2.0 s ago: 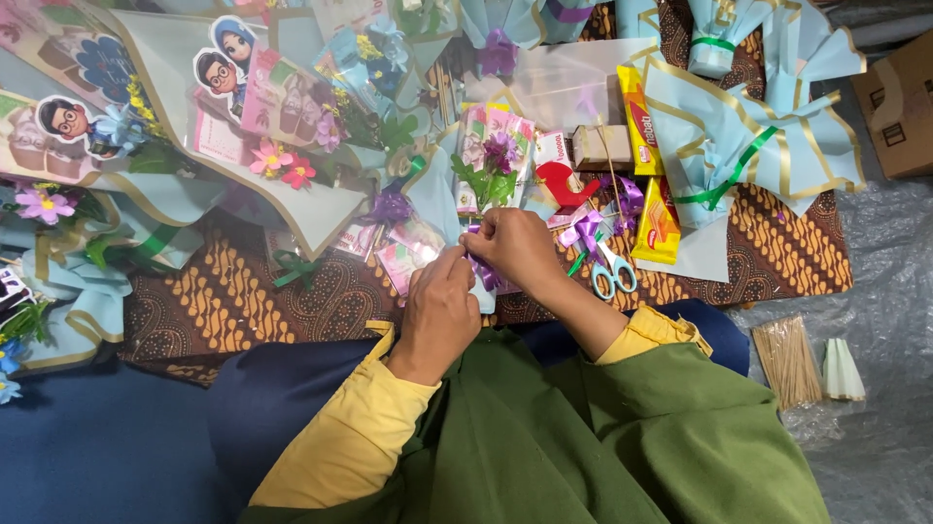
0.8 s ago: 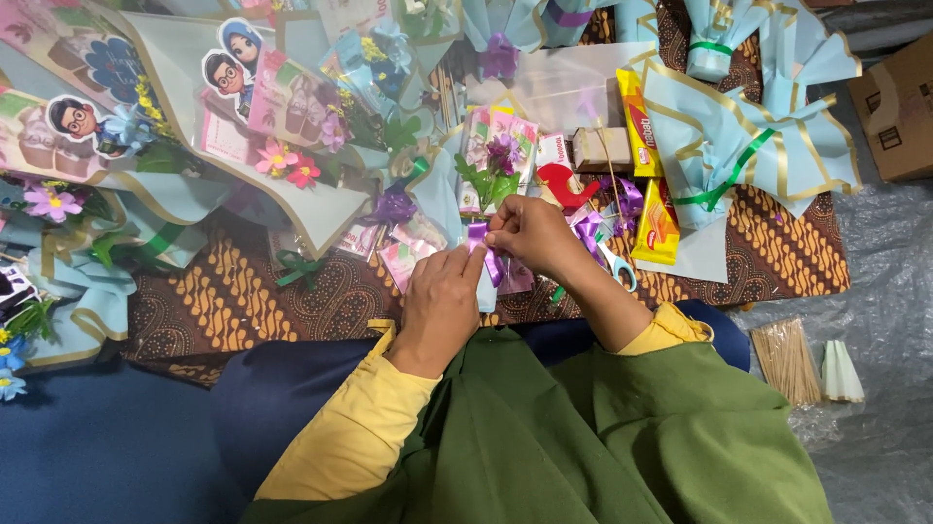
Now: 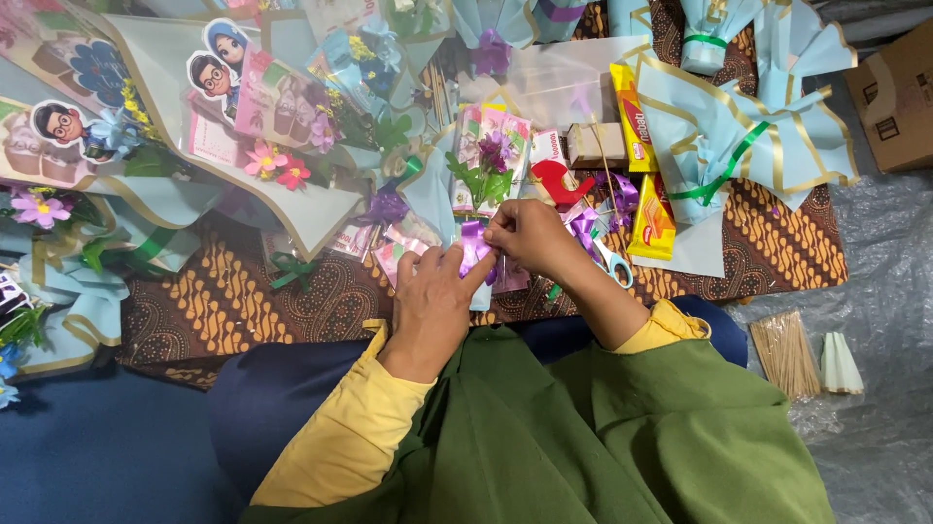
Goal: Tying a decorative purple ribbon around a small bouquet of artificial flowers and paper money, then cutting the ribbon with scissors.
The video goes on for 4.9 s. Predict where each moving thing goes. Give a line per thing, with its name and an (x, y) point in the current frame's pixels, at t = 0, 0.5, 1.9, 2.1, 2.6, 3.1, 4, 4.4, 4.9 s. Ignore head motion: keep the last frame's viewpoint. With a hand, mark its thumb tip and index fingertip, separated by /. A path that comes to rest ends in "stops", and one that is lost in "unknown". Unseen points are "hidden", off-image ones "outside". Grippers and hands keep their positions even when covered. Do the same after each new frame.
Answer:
blue-wrapped bouquet with purple flowers, money and yellow snack: (478, 179) (478, 179) (478, 179) (478, 179) (478, 179) (483, 161) (416, 190) (422, 184) (451, 190)
purple satin ribbon: (475, 247) (475, 243) (479, 255) (480, 262) (477, 257) (486, 246) (493, 285) (492, 284) (499, 287)
left hand: (463, 277)/(489, 256) (493, 275)/(481, 265) (465, 293)/(475, 243) (463, 294)/(475, 243) (447, 250)/(433, 270) (486, 259)/(460, 241) (463, 268)/(486, 264) (476, 272)/(494, 268) (498, 279)/(512, 273)
right hand: (485, 238)/(491, 238) (483, 237)/(489, 242) (502, 244)/(504, 233) (473, 232)/(486, 230) (519, 237)/(532, 244) (496, 265)/(507, 242) (531, 242)/(510, 222) (519, 239)/(514, 230) (528, 247)/(527, 234)

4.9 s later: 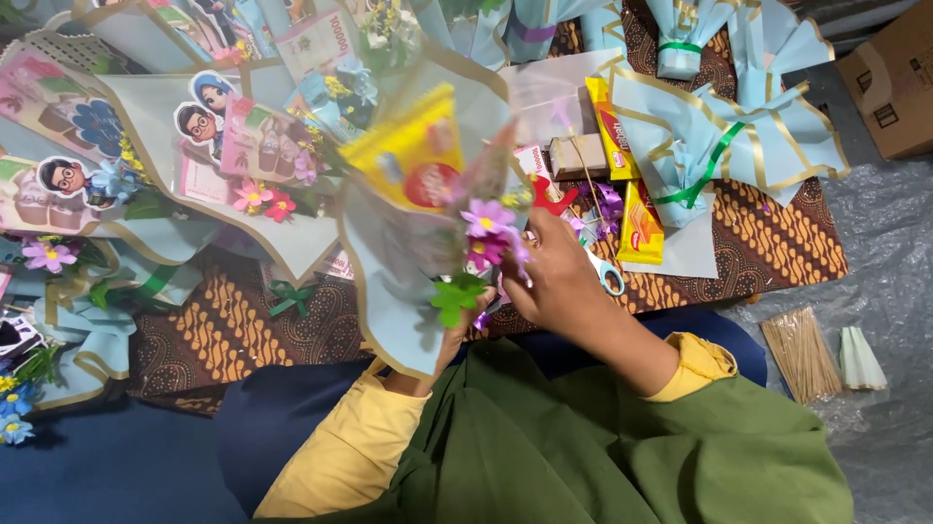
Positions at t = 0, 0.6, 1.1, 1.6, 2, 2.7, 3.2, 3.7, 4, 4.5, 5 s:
blue-wrapped bouquet with purple flowers, money and yellow snack: (434, 211) (398, 189) (381, 179) (430, 186) (332, 163) (370, 178) (383, 164) (403, 171) (407, 169) (319, 170) (344, 158)
purple satin ribbon: (487, 303) (474, 298) (470, 282) (491, 275) (439, 259) (458, 279) (459, 279) (459, 281) (464, 294) (438, 272) (438, 276)
left hand: (485, 295)/(499, 288) (479, 282)/(488, 284) (477, 282)/(467, 263) (475, 280)/(468, 252) (440, 275)/(440, 261) (466, 279)/(456, 255) (450, 274)/(438, 238) (453, 280)/(441, 246) (456, 278)/(454, 252) (407, 279)/(425, 248) (418, 268)/(400, 220)
right hand: (507, 263)/(505, 250) (493, 265)/(496, 261) (483, 268)/(479, 244) (471, 285)/(503, 247) (495, 251)/(493, 248) (492, 273)/(494, 279) (463, 302)/(460, 299) (474, 302)/(476, 306) (484, 311)/(485, 306) (589, 289)/(603, 287) (597, 311)/(618, 311)

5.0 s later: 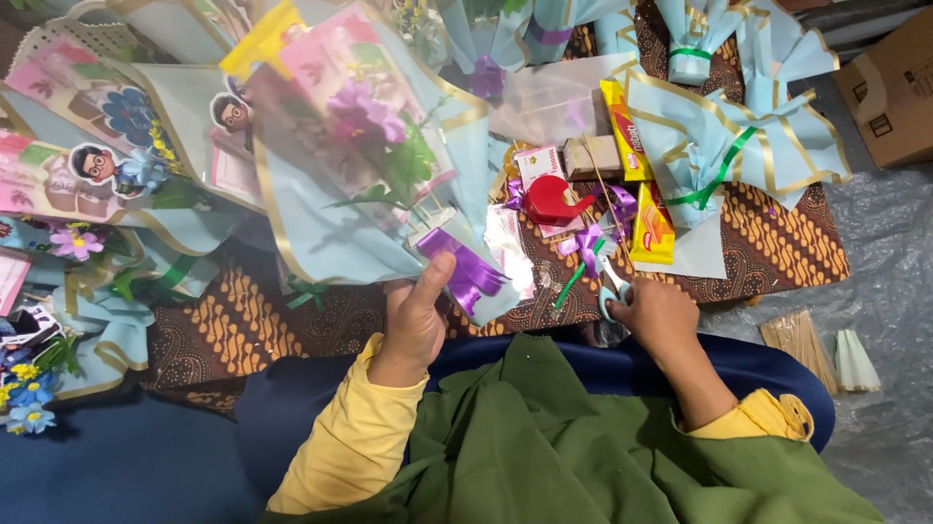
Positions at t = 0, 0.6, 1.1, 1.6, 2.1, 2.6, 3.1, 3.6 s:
blue-wrapped bouquet with purple flowers, money and yellow snack: (370, 151) (372, 140) (315, 136) (314, 129) (294, 138) (282, 143) (294, 140) (273, 147)
purple satin ribbon: (464, 269) (453, 270) (414, 270) (411, 263) (402, 265) stops
scissors with light blue handles: (611, 279) (612, 329) (568, 344) (534, 335) (529, 341) stops
left hand: (445, 260)/(425, 213) (437, 256)/(407, 205) (390, 253)/(382, 214) (383, 249)/(365, 209) (380, 252)/(351, 209) (384, 251)/(340, 206) (384, 255)/(329, 209) (381, 258)/(314, 213)
right hand: (609, 307)/(630, 307) (626, 354)/(600, 354) (586, 401)/(544, 339) (560, 388)/(526, 344) (558, 389)/(525, 353) (557, 390)/(518, 364) (557, 391)/(521, 360) (560, 391)/(521, 368)

